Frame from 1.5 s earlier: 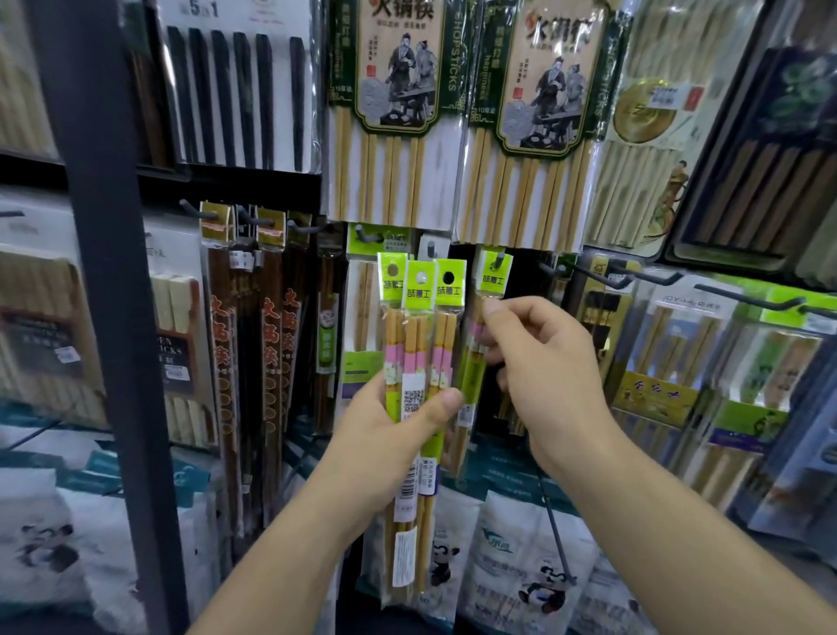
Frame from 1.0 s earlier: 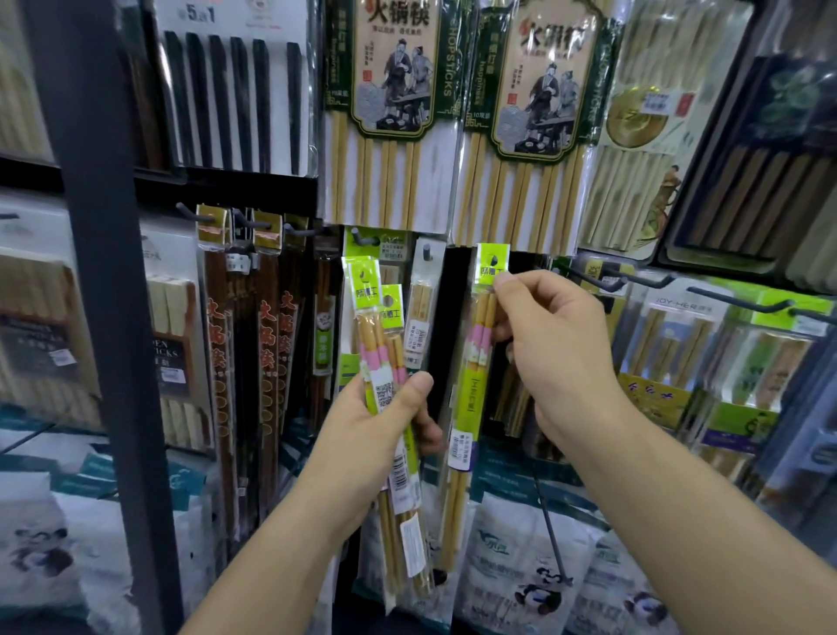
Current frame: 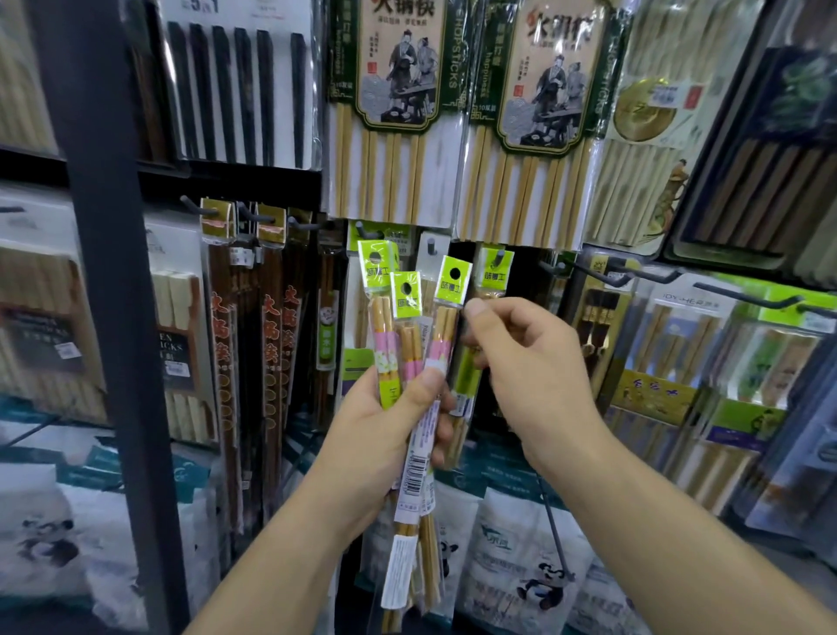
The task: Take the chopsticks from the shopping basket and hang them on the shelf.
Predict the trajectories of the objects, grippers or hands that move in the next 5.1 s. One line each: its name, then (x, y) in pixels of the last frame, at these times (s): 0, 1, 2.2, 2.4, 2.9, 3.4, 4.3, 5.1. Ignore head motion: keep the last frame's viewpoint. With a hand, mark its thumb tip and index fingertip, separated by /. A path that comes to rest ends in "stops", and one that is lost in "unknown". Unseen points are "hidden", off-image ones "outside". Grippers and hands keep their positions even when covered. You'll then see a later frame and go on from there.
chopstick pack with lime tag: (422, 432) (470, 414) hidden hidden hidden hidden hidden hidden
chopstick pack with lime tag: hidden (414, 444) (471, 409) (471, 410) (471, 409) (471, 387) hidden hidden
chopstick pack with lime tag: hidden (385, 424) (388, 414) (392, 428) (402, 426) (435, 425) (464, 408) (471, 399)
chopstick pack with lime tag: hidden hidden hidden hidden hidden hidden (405, 408) (441, 429)
chopstick pack with lime tag: hidden hidden hidden hidden hidden hidden (382, 441) (415, 436)
left hand: (445, 370)/(438, 382) (436, 382)/(428, 382) (424, 370)/(416, 387) (430, 364)/(422, 395) (411, 366)/(423, 390) (446, 380)/(459, 380) (406, 362)/(427, 382) (453, 377)/(478, 379)
right hand: (472, 302)/(461, 320) (505, 280)/(493, 307) (505, 267)/(489, 290) (507, 273)/(492, 295) (507, 280)/(491, 306) (454, 295)/(458, 322) (502, 273)/(493, 295) (483, 293)/(471, 321)

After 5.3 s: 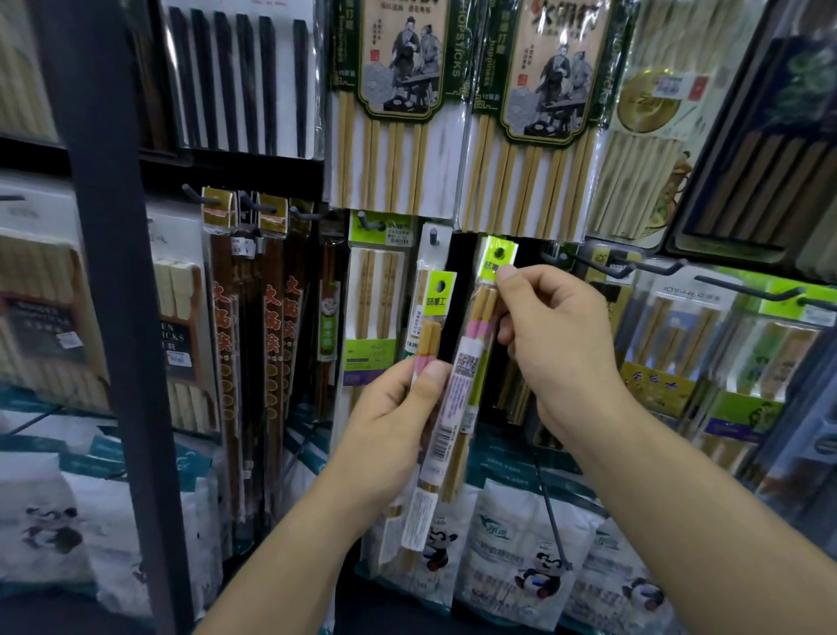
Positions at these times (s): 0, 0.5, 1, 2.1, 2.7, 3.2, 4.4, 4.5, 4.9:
chopstick pack with lime tag: (455, 399) (468, 391) (479, 366) hidden hidden hidden hidden hidden hidden
chopstick pack with lime tag: (412, 416) (404, 424) (413, 433) (478, 358) (478, 358) (478, 358) hidden hidden hidden
left hand: (437, 363)/(468, 381) (428, 362)/(460, 369) (421, 367)/(430, 382) (473, 358)/(464, 328) (484, 277)/(473, 271) (478, 301)/(472, 296) outside outside outside
right hand: (506, 266)/(490, 299) (508, 253)/(495, 289) (513, 275)/(496, 318) (508, 294)/(510, 318) (493, 305)/(488, 277) (491, 322)/(484, 304) outside outside outside

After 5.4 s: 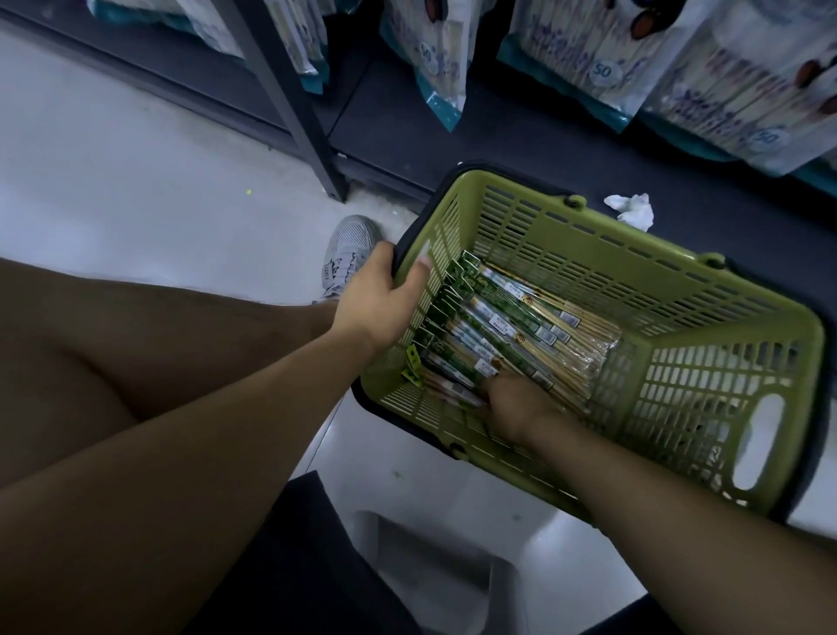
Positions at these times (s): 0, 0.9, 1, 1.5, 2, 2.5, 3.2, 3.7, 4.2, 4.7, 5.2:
chopstick pack with lime tag: hidden (533, 310) (525, 295) (388, 268) (385, 255) (390, 261) (487, 250) outside hidden hidden hidden
left hand: (425, 254)/(409, 273) (417, 248)/(406, 249) (461, 259)/(449, 273) (396, 225)/(397, 245) (407, 234)/(397, 248) (412, 232)/(405, 249) (486, 186)/(503, 208) outside unknown
right hand: (476, 406)/(484, 404) (516, 314)/(522, 332) (500, 297)/(497, 307) (476, 397)/(472, 397) (476, 414)/(484, 418) (500, 375)/(500, 380) (477, 245)/(469, 238) outside unknown

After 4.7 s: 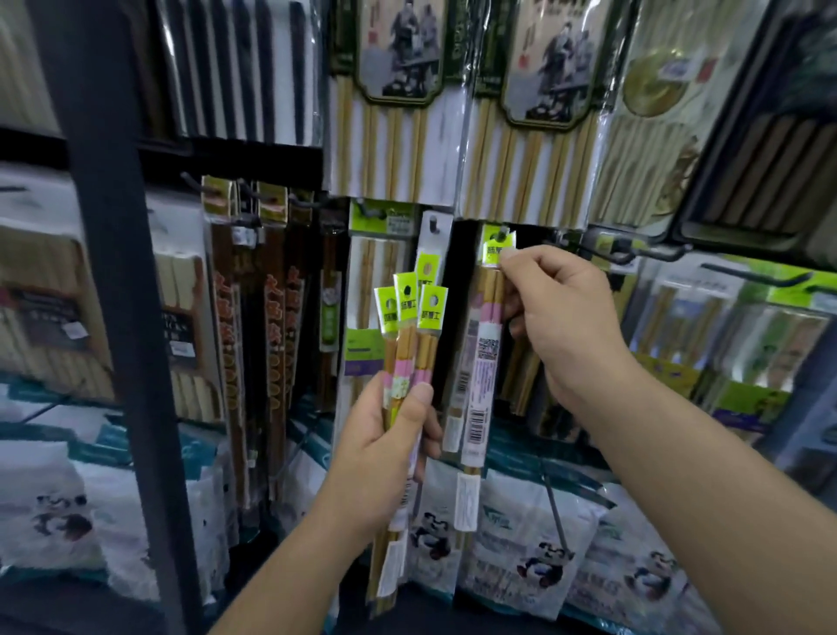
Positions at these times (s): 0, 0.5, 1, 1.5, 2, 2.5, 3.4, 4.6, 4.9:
chopstick pack with lime tag: (483, 377) (474, 376) (477, 374) (475, 343) (486, 289) hidden hidden hidden hidden
chopstick pack with lime tag: (415, 432) (415, 435) (419, 432) (420, 450) (441, 431) (468, 378) (475, 341) hidden hidden
chopstick pack with lime tag: hidden hidden hidden (416, 387) (422, 385) (405, 406) (439, 412) (482, 360) (473, 350)
chopstick pack with lime tag: hidden hidden hidden hidden hidden hidden (418, 437) (399, 443) (417, 447)
left hand: (426, 384)/(430, 397) (426, 383)/(433, 400) (430, 374)/(437, 383) (439, 376)/(439, 377) (440, 376)/(455, 375) (419, 370)/(421, 399) (446, 383)/(452, 385) (409, 366)/(423, 399) (430, 378)/(437, 396)
right hand: (504, 249)/(490, 277) (508, 244)/(494, 268) (507, 249)/(488, 278) (506, 257)/(510, 296) (477, 309)/(467, 332) (508, 253)/(494, 282) (457, 310)/(448, 332) (506, 261)/(492, 300) (481, 291)/(476, 325)

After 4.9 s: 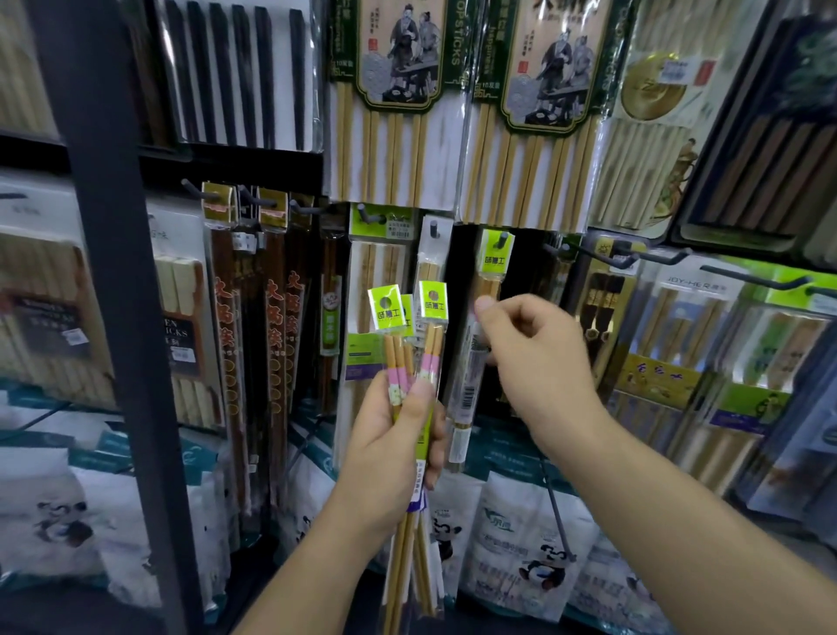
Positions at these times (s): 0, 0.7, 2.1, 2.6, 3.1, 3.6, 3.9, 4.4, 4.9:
chopstick pack with lime tag: (418, 452) (461, 397) (480, 362) hidden hidden hidden hidden hidden hidden
chopstick pack with lime tag: (405, 445) (417, 443) (435, 431) (465, 386) (478, 367) hidden hidden hidden hidden
chopstick pack with lime tag: hidden (417, 449) (417, 440) (415, 441) (432, 436) (475, 421) (485, 387) (479, 387) (482, 359)
left hand: (431, 383)/(438, 400) (415, 388)/(440, 404) (437, 381)/(459, 364) (412, 379)/(442, 378) (421, 375)/(441, 368) (472, 351)/(493, 336) (491, 330)/(499, 320) (486, 325)/(495, 316) (478, 319)/(471, 340)
right hand: (481, 295)/(477, 329) (496, 271)/(483, 295) (468, 306)/(461, 321) (513, 257)/(497, 283) (514, 262)/(501, 296) (506, 272)/(497, 300) (516, 235)/(499, 272) (521, 230)/(500, 275) (505, 291)/(515, 288)

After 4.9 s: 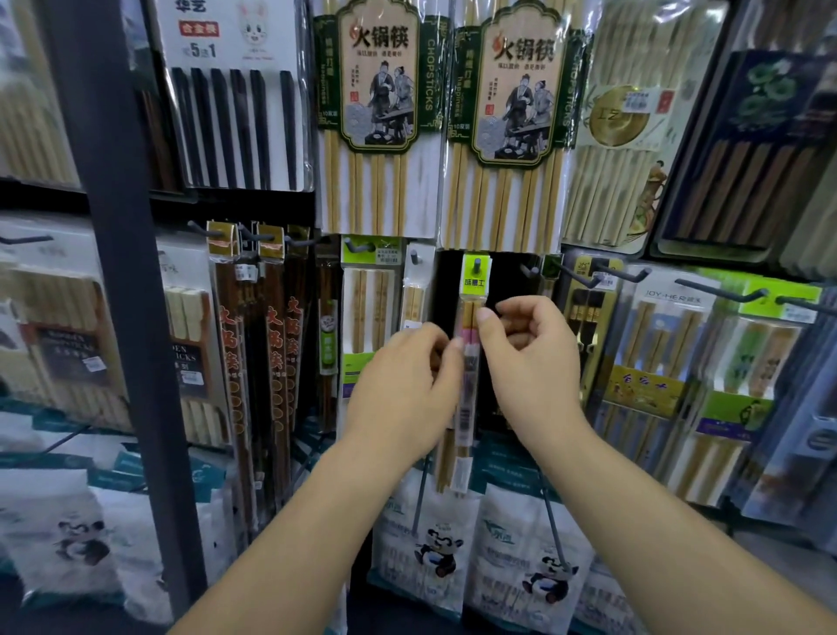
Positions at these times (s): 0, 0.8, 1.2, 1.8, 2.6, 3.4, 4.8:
left hand: (459, 337)/(454, 357) (473, 314)/(465, 299) (437, 533)/(434, 498) outside outside outside outside
right hand: (484, 310)/(493, 307) (463, 361)/(479, 322) (476, 595)/(467, 592) outside outside outside outside

